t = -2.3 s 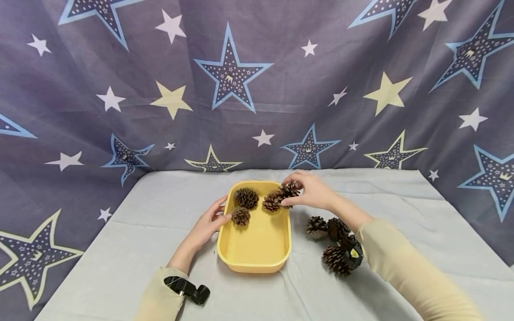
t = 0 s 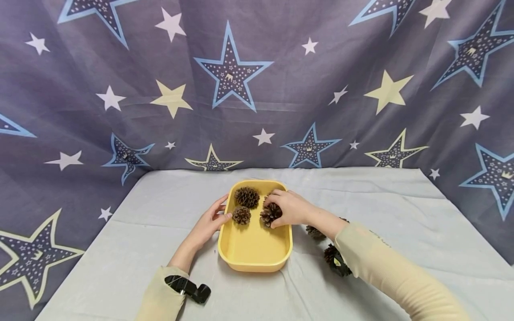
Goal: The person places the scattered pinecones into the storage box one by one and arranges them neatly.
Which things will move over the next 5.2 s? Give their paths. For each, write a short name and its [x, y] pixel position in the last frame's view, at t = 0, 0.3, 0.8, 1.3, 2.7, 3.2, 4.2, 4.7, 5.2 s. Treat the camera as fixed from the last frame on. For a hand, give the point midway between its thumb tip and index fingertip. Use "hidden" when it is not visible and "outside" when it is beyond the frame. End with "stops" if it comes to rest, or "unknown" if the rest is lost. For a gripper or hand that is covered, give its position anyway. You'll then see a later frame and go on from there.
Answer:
brown pinecone: [314, 231] [314, 231] [314, 231] [314, 231] [318, 224] [313, 216] [298, 206] [279, 209] [263, 222]
right hand: [262, 215] [265, 210] [283, 200] [299, 211] [308, 227] [302, 217] [290, 206] [271, 209] [252, 223]

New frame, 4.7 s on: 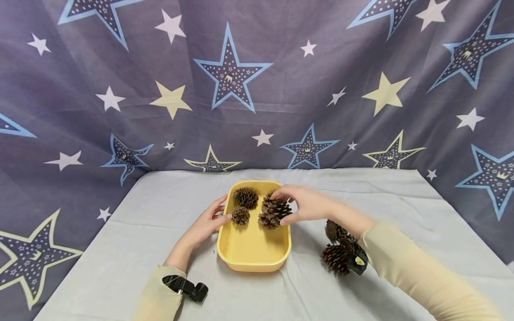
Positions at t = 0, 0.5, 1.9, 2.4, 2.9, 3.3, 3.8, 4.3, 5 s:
brown pinecone: [278, 209] [262, 222] [240, 236] [243, 228] stops
right hand: [270, 209] [251, 223] [232, 236] [235, 227] [234, 226] [246, 215] [272, 203] [298, 204] [322, 215]

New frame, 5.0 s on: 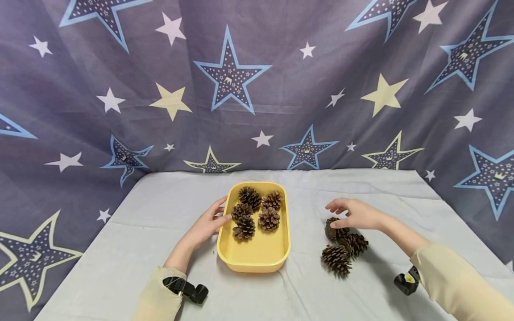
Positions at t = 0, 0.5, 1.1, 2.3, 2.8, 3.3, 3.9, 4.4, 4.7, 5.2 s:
brown pinecone: [337, 229] [337, 228] [335, 228] [319, 213] [307, 208] [294, 208] [275, 218] [270, 233] [268, 235] [267, 230]
right hand: [322, 216] [330, 222] [327, 224] [307, 213] [296, 208] [283, 209] [265, 221] [259, 236] [258, 237] [258, 232]

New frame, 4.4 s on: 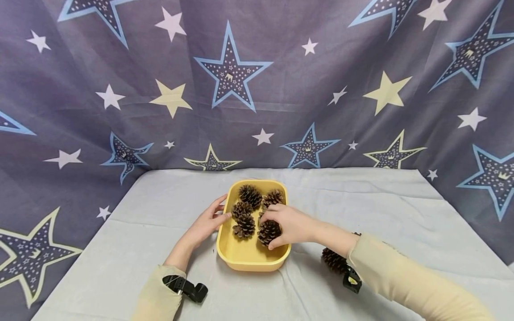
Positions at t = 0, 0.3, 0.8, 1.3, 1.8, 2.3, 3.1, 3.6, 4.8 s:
brown pinecone: [354, 244] [354, 244] [354, 244] [354, 244] [354, 244] [354, 244] [354, 244] [355, 246] [346, 226]
right hand: [259, 235] [258, 236] [258, 231] [259, 233] [267, 222] [298, 214] [339, 232] [346, 242] [333, 227]

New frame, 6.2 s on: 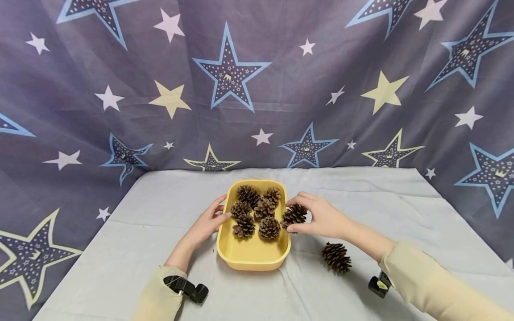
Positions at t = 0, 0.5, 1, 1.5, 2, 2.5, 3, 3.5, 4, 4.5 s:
brown pinecone: [295, 215] [274, 230] [272, 241] [270, 244] [273, 246] [274, 251] stops
large brown pinecone: [337, 258] [337, 258] [337, 258] [337, 258] [337, 258] [337, 258] [337, 258] [337, 258] [334, 254] [327, 245]
right hand: [280, 217] [261, 230] [258, 242] [259, 247] [263, 250] [272, 237] [302, 238] [321, 251] [320, 252] [315, 249]

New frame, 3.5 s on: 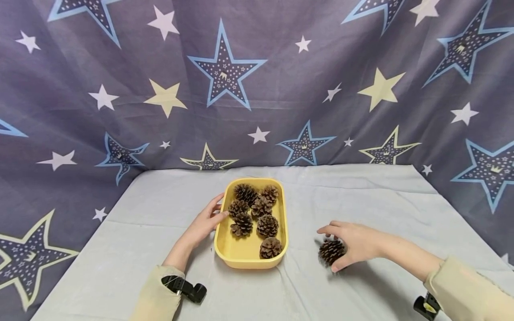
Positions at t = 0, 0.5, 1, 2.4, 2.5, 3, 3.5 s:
large brown pinecone: [333, 252] [331, 252] [324, 243] [272, 227] [269, 227] [250, 236] [245, 244]
right hand: [319, 249] [318, 250] [313, 247] [261, 227] [257, 227] [241, 235] [236, 242]

